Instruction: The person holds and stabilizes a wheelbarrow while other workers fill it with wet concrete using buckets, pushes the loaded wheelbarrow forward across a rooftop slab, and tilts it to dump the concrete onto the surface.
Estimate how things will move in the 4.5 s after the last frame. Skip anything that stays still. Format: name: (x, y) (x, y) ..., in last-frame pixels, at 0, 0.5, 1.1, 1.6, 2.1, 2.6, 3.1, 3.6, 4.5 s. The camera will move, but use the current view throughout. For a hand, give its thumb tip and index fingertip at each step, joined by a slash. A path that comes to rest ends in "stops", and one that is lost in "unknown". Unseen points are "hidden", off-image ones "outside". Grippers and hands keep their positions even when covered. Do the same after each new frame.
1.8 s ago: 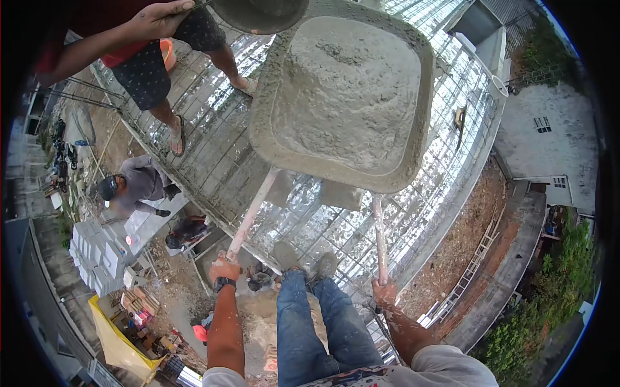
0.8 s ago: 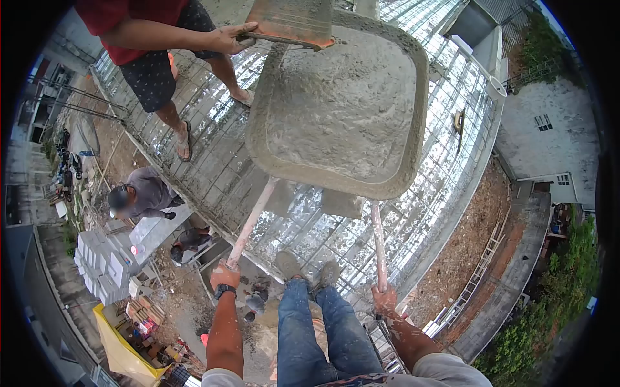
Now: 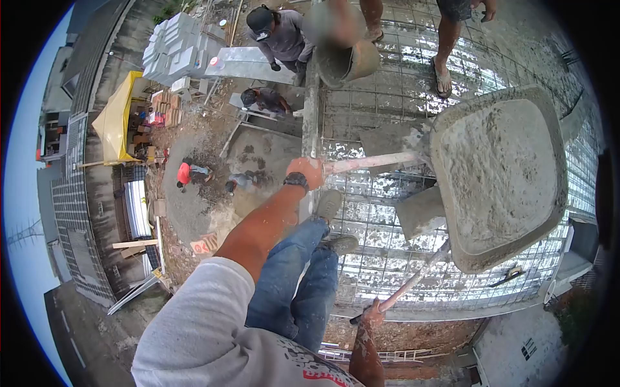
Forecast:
concrete-coated red wheelbarrow: (496, 179) (489, 173) (498, 173) (507, 173) (507, 171) (526, 168) (547, 160) (554, 155) (573, 149)
left hand: (318, 170)/(312, 165) (319, 162)/(311, 168) (328, 175)/(316, 162) (312, 184)/(305, 165) (308, 153)/(296, 137) (375, 126)/(356, 112) (403, 114)/(390, 105) (440, 106)/(425, 100) (530, 118)/(517, 111)
right hand: (375, 299)/(378, 309) (376, 298)/(376, 311) (372, 303)/(368, 311) (374, 305)/(362, 312) (364, 296)/(351, 302) (430, 280)/(419, 290) (452, 276)/(443, 289) (487, 268)/(476, 279) (562, 228)/(556, 235)

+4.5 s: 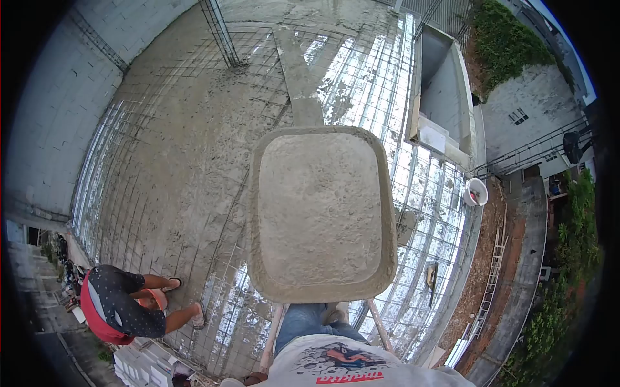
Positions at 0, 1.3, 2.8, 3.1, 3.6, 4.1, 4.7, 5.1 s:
concrete-coated red wheelbarrow: (322, 215) (310, 76) (332, 7) (341, 0) outside outside outside outside
left hand: (273, 367)/(268, 369) (261, 178)/(254, 188) (261, 16)/(256, 20) (280, 9)/(275, 11) outside outside outside outside
right hand: (376, 338)/(379, 343) (371, 178)/(378, 185) (322, 21)/(322, 25) (335, 10)/(339, 16) outside outside outside outside

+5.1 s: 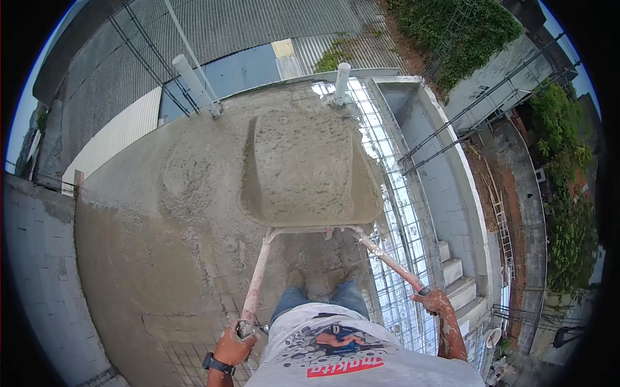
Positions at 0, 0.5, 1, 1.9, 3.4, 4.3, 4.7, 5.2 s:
concrete-coated red wheelbarrow: (308, 178) (331, 166) (348, 156) (340, 120) (288, 50) (290, 52) (289, 46) (307, 45)
left hand: (258, 338)/(246, 333) (269, 322)/(257, 313) (206, 243)/(220, 225) (152, 13)/(155, 15) outside outside outside outside
right hand: (412, 299)/(425, 303) (419, 292)/(430, 299) (431, 273)/(434, 275) (451, 112)/(456, 102) outside outside outside outside

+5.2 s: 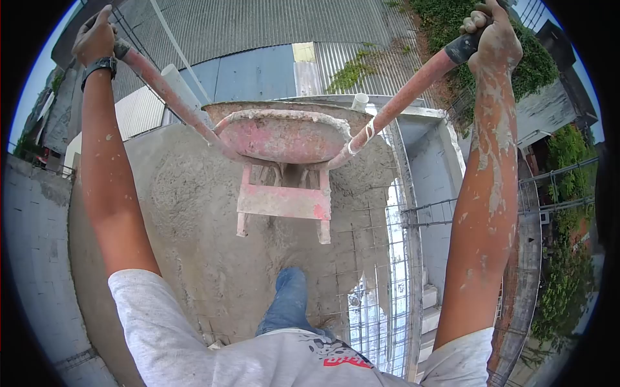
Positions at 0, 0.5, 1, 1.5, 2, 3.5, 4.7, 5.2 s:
concrete-coated red wheelbarrow: (284, 145) outside (282, 362) outside outside outside outside outside
left hand: (110, 8)/(107, 16) (117, 379)/(115, 350) outside/(225, 386) outside outside outside outside outside
right hand: (494, 5)/(485, 11) (480, 336)/(460, 333) (394, 381)/(386, 377) outside outside outside outside outside

